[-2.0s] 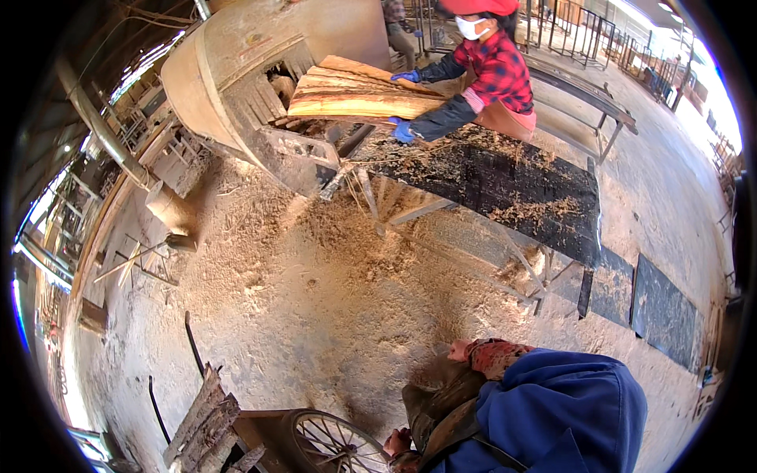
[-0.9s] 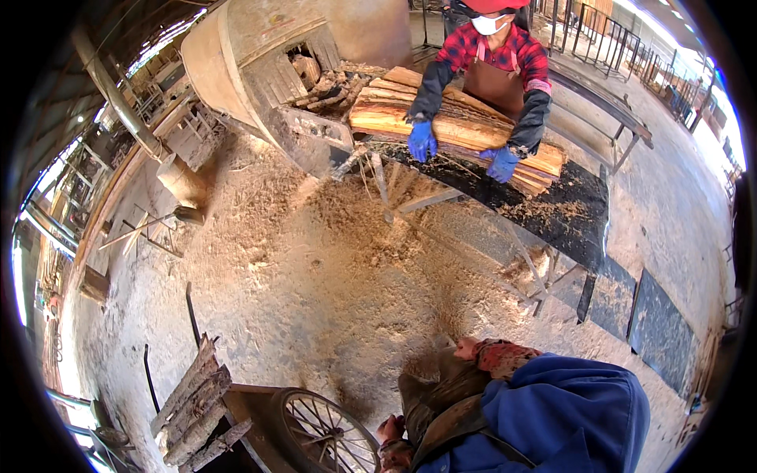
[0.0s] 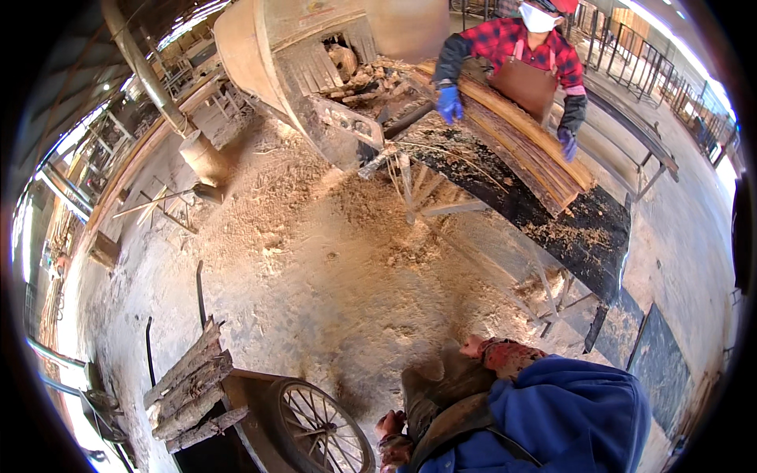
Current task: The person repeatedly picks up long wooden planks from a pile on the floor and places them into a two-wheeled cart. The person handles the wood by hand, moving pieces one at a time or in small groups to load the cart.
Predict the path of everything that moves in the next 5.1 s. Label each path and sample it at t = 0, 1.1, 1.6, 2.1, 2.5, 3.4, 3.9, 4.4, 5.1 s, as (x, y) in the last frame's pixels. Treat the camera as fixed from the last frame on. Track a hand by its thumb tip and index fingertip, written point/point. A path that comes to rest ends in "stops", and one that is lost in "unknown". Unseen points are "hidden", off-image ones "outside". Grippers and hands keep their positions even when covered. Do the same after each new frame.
left hand: (390, 412)/(395, 411) (396, 403)/(402, 405) (410, 415)/(411, 414) (407, 424)/(408, 419) (409, 444)/(409, 436) (427, 470)/(415, 456) (424, 468)/(413, 453) (414, 460)/(413, 448) (399, 429)/(402, 427)
right hand: (460, 351)/(465, 352) (465, 346)/(468, 345) (460, 342)/(462, 344) (454, 342)/(458, 343) (444, 344)/(448, 344) (449, 356)/(453, 357) (456, 356)/(459, 357) (459, 355)/(463, 356) (469, 332)/(472, 333)

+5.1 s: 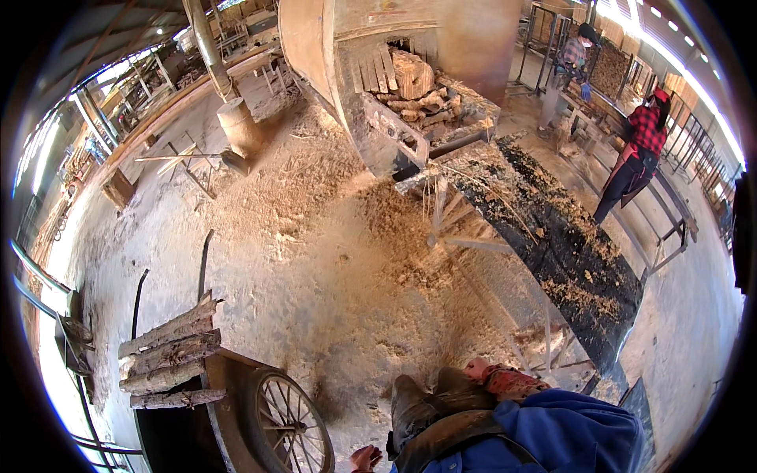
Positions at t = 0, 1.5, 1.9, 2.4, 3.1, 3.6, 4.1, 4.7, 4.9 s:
left hand: (370, 447)/(373, 446) (367, 384)/(368, 388) (356, 332)/(358, 335) (373, 330)/(375, 335) (371, 331)/(373, 335) (368, 340)/(370, 344) stops
right hand: (464, 371)/(466, 373) (455, 331)/(458, 334) (438, 311)/(441, 314) (462, 301)/(465, 304) (458, 310)/(462, 312) (454, 312)/(457, 315) (453, 310)/(458, 313) (453, 313)/(457, 316) (452, 316)/(455, 319)

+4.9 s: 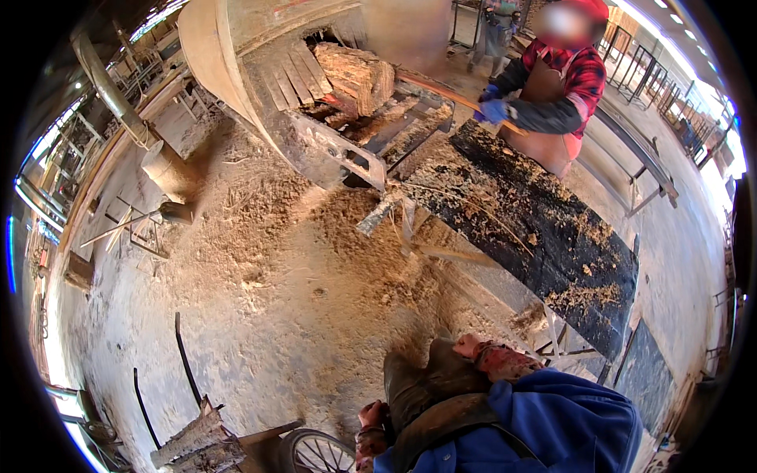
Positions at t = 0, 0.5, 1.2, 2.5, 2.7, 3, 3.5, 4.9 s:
long dark bark-covered wood slab: (455, 97) (455, 97) (583, 249) (476, 313) (424, 378) (361, 448) outside (221, 444)
left hand: (379, 402)/(384, 405) (377, 405)/(381, 407) (408, 399)/(409, 400) (432, 426)/(435, 425) (419, 433)/(413, 429) (376, 466)/(359, 464) (363, 471)/outside outside
right hand: (454, 349)/(458, 349) (474, 347)/(475, 352) (555, 270)/(559, 265) (504, 312)/(506, 297) (446, 377)/(448, 365) (401, 429)/(400, 410) (381, 465)/(370, 449) (223, 415)/(229, 398)

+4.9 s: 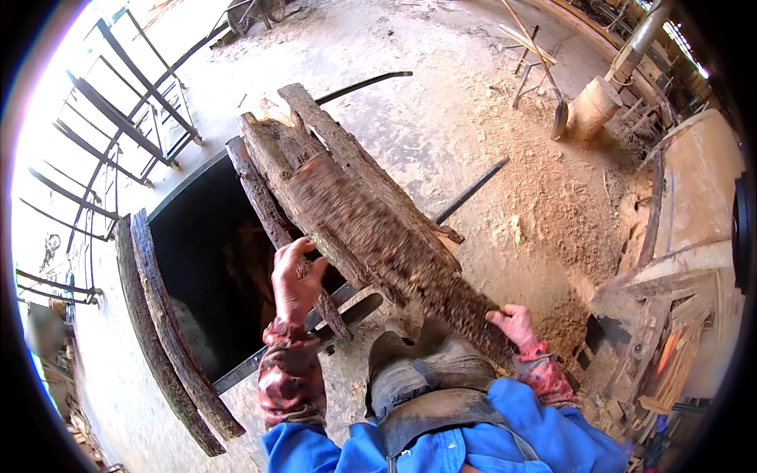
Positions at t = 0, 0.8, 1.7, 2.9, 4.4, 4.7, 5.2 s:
long dark bark-covered wood slab: (396, 254) (393, 140) (382, 152) (378, 147) (398, 163) stops
left hand: (323, 262)/(311, 243) (287, 329)/(275, 332) (284, 323)/(276, 330) (285, 319)/(279, 326) (306, 316)/(299, 316) (385, 327)/(377, 326) (425, 365)/(416, 366)
right hand: (490, 317)/(508, 322) (408, 143)/(414, 146) (389, 153)/(396, 146) (393, 155)/(399, 146) (450, 351)/(452, 355) (454, 380)/(454, 387) (460, 412)/(459, 417)

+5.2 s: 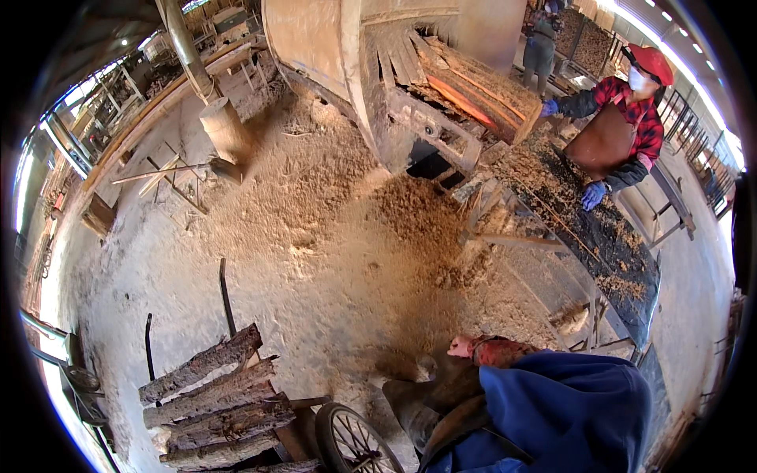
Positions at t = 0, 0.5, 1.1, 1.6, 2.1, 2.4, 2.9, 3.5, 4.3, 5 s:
tapered bark-covered wood slab: hidden hidden hidden (449, 108) (442, 102) (437, 104) (457, 119) (476, 122) (500, 162) (378, 259)
left hand: (361, 400)/(368, 404) (366, 390)/(374, 395) (366, 360)/(373, 366) (380, 327)/(387, 335) (392, 321)/(399, 328) (399, 328)/(406, 335) (406, 380)/(413, 383) (448, 198)/(432, 184) (516, 175)/(513, 168) (420, 231)/(394, 214)
right hand: (446, 353)/(454, 352) (450, 334)/(455, 335) (461, 235)/(468, 237) (474, 133)/(478, 130) (476, 127)/(478, 128) (465, 133)/(470, 133) (516, 181)/(522, 181) (530, 184)/(537, 183) (550, 235)/(552, 230) (461, 200)/(452, 195)

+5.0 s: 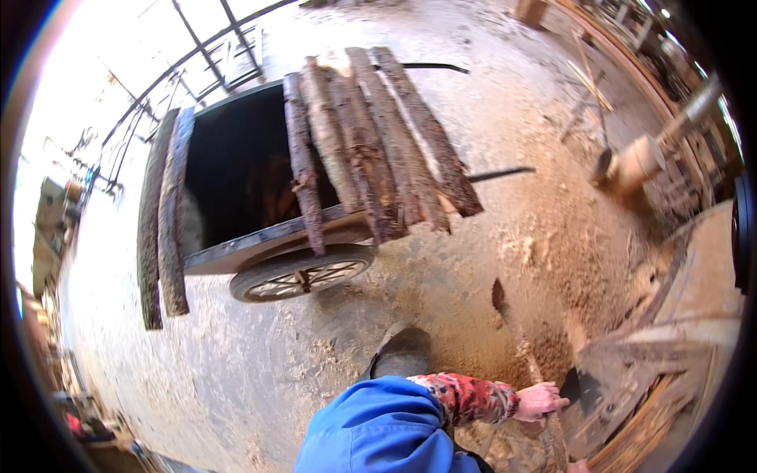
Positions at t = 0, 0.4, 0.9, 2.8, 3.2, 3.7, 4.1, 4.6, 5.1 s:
tapered bark-covered wood slab: (537, 381) (500, 325) (436, 260) (204, 197) (200, 199) (201, 198) (195, 194) stops
left hand: (543, 418)/(568, 398) (503, 331)/(506, 299) (440, 303)/(413, 257) (284, 392)/(288, 394) (288, 391)/(292, 391) (284, 387)/(289, 387) (286, 385)/(290, 385) (263, 379)/(267, 380) (254, 380)/(259, 382)
right hand: (561, 472)/(568, 463) (599, 366)/(608, 346) (455, 345)/(458, 322) (216, 189)/(227, 190) (212, 189)/(222, 190) (214, 185)/(223, 188) (207, 184)/(217, 186) (234, 225)/(242, 219) (252, 297)/(257, 286)

